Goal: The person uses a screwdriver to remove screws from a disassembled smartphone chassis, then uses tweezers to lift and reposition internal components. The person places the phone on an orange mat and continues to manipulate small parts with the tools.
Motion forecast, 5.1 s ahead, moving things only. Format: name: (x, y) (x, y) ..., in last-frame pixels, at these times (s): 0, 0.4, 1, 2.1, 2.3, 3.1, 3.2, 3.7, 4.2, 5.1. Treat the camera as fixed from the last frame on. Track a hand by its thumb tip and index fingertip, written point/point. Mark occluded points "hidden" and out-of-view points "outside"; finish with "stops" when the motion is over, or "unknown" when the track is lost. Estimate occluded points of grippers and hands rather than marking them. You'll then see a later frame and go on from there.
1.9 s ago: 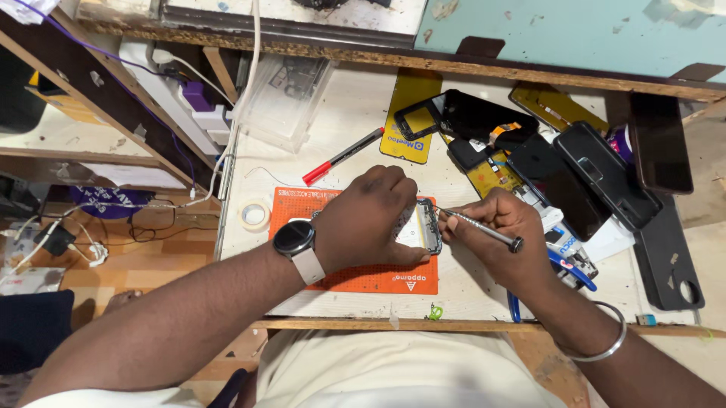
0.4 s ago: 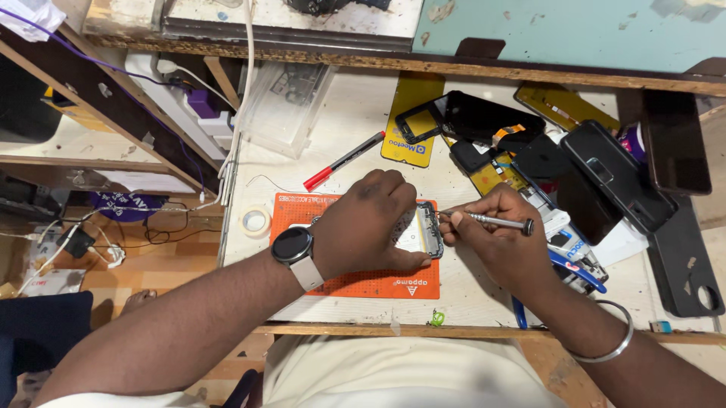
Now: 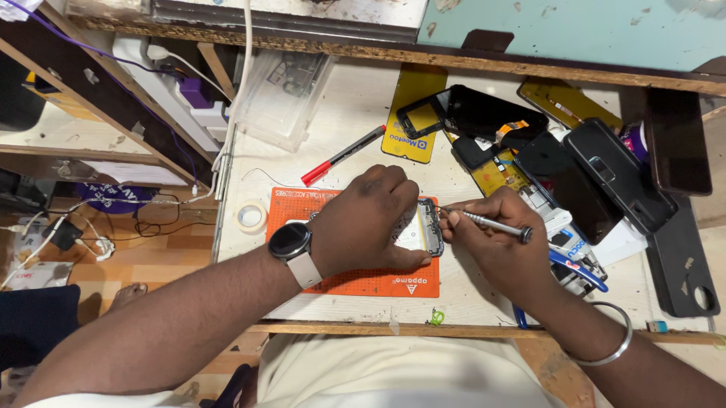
silver precision screwdriver: (488, 222) (473, 226) (502, 199) (605, 149) (537, 187) (473, 287) (472, 284) (472, 295) (468, 294) (457, 273)
opened smartphone chassis with white battery: (406, 228) (406, 225) (403, 225) (407, 226) (406, 226) (384, 241) (383, 243) (385, 239) (370, 227) (364, 216)
orange work mat: (353, 253) (353, 253) (353, 253) (353, 253) (353, 253) (343, 255) (342, 254) (335, 246) stops
left hand: (422, 263)/(401, 212) (421, 258)/(404, 205) (417, 262)/(396, 212) (424, 260)/(403, 207) (412, 266)/(405, 209) (363, 265)/(398, 225) (359, 266)/(397, 228) (383, 260)/(368, 181) (411, 292)/(364, 194) (403, 271)/(358, 191)
right hand: (457, 217)/(468, 215) (446, 219)/(458, 218) (464, 192)/(463, 189) (552, 169)/(540, 163) (509, 176)/(481, 175) (458, 289)/(457, 260) (456, 288)/(456, 259) (455, 291)/(452, 268) (452, 295)/(451, 271) (441, 272)/(434, 248)

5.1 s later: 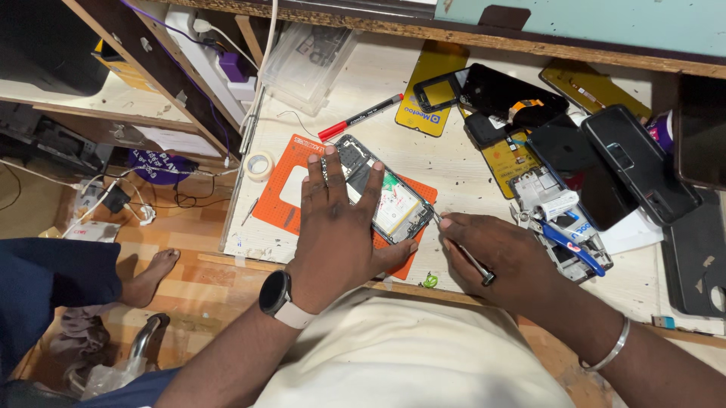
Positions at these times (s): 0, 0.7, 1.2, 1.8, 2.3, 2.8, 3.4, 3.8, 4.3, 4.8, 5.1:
silver precision screwdriver: (464, 252) (459, 246) (468, 214) (433, 197) (432, 186) (486, 143) (467, 224) (501, 218) (474, 235) (469, 238) (477, 239)
left hand: (412, 247)/(375, 166) (409, 243)/(371, 163) (414, 247)/(376, 166) (416, 246)/(377, 168) (417, 244)/(381, 167) (419, 248)/(380, 168) (388, 249)/(394, 235) (397, 231)/(368, 199) (403, 236)/(381, 185) stops
right hand: (448, 250)/(443, 225) (443, 243)/(437, 219) (442, 212)/(434, 194) (431, 229)/(417, 194) (439, 215)/(418, 183) (461, 156)/(457, 153) (464, 223)/(441, 223) (481, 222)/(471, 206) (456, 242)/(448, 219) (453, 241)/(442, 218) (462, 242)/(450, 221)

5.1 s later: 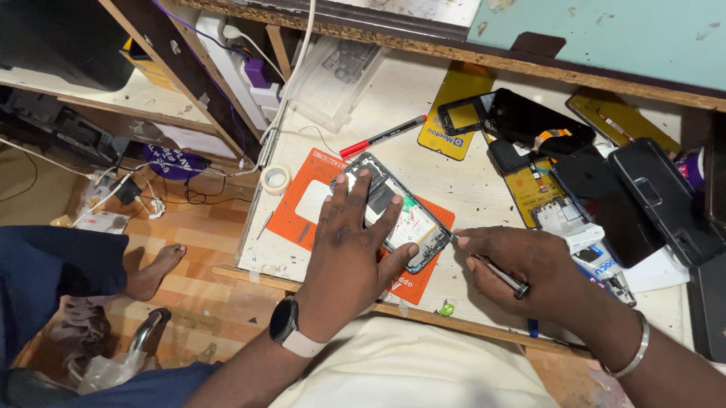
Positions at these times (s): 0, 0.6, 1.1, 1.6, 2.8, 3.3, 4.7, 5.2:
silver precision screwdriver: (488, 264) (489, 261) (485, 244) (486, 246) (478, 243) (469, 235) (413, 190) (411, 194)
left hand: (414, 252)/(398, 203) (416, 253)/(400, 203) (418, 251)/(400, 200) (421, 251)/(387, 189) (417, 249)/(385, 189) (411, 247)/(379, 187) stops
right hand: (472, 266)/(461, 244) (473, 262)/(460, 241) (466, 244)/(460, 226) (468, 247)/(463, 233) (459, 239)/(453, 223) (446, 229)/(442, 210) (421, 220)/(406, 194) (417, 210)/(404, 183)

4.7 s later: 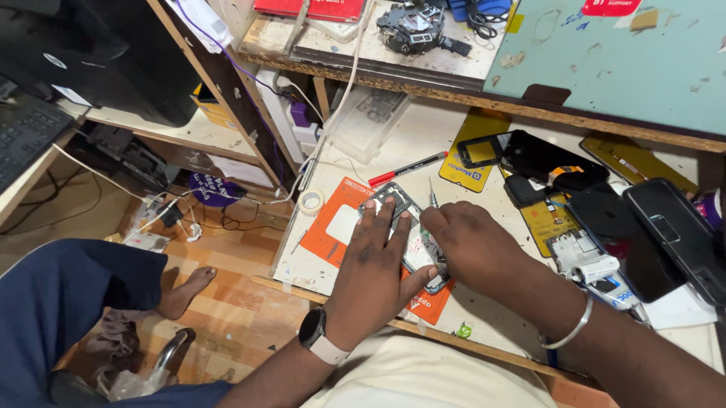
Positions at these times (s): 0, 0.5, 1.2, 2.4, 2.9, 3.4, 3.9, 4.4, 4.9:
silver precision screwdriver: (436, 221) (434, 225) (514, 166) (448, 212) (466, 183) (411, 203) (444, 191) (486, 175) (483, 233)
opened smartphone chassis with white battery: (406, 235) (407, 238) (415, 235) (422, 226) (423, 235) (394, 235) (402, 235) (419, 236) (417, 236)
left hand: (432, 271)/(404, 216) (432, 272)/(403, 216) (435, 272)/(405, 216) (452, 271)/(420, 211) (442, 270)/(412, 215) (409, 271)/(383, 213) (419, 270)/(391, 215) (435, 265)/(397, 205) (363, 232)/(360, 228)
right hand: (443, 250)/(428, 224) (438, 240)/(426, 213) (498, 190)/(496, 171) (455, 236)/(447, 211) (452, 200)/(453, 180) (410, 241)/(401, 210) (424, 236)/(414, 207) (464, 192)/(469, 181) (492, 267)/(466, 236)

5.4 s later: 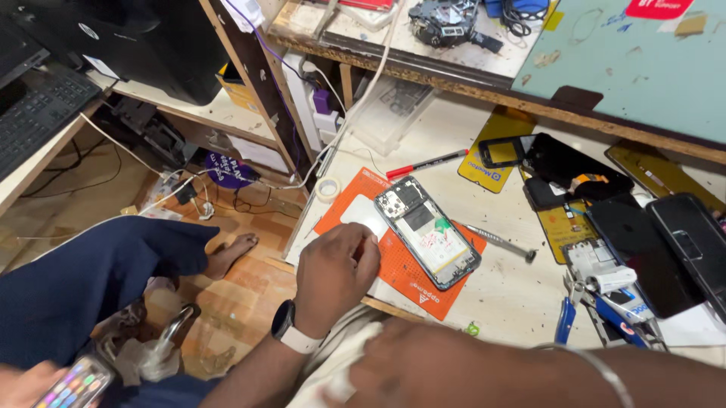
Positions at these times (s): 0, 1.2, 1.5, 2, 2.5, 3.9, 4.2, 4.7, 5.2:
left hand: (374, 239)/(370, 240) (382, 243)/(362, 260) (384, 244)/(361, 260) (388, 248)/(363, 263) (394, 254)/(366, 272) (397, 249)/(368, 261) (400, 249)/(371, 258) (397, 250)/(382, 228) (393, 243)/(391, 222)
right hand: (384, 395)/(394, 384) (485, 252)/(494, 239) (487, 250)/(493, 237) (497, 243)/(504, 236) (506, 257)/(514, 243) (496, 266)/(477, 241) (495, 268)/(475, 242) (484, 271)/(476, 245) (479, 272)/(474, 245)

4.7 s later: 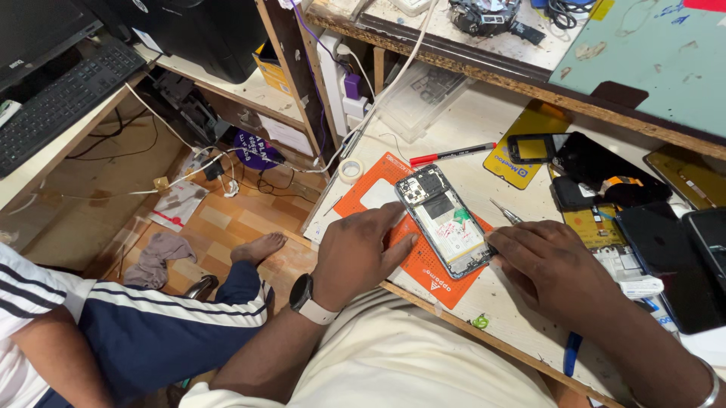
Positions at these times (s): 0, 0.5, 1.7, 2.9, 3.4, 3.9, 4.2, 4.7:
left hand: (413, 239)/(400, 217) (409, 233)/(409, 211) (412, 233)/(383, 186) (426, 259)/(395, 181) (425, 258)/(396, 184) (425, 259)/(397, 188) (424, 259)/(396, 188) (420, 267)/(399, 184)
right hand: (499, 270)/(493, 242) (494, 270)/(491, 243) (491, 266)/(490, 228) (492, 268)/(492, 221) (491, 268)/(492, 222) (492, 268)/(492, 221) (488, 267)/(491, 222) (489, 266)/(484, 229)

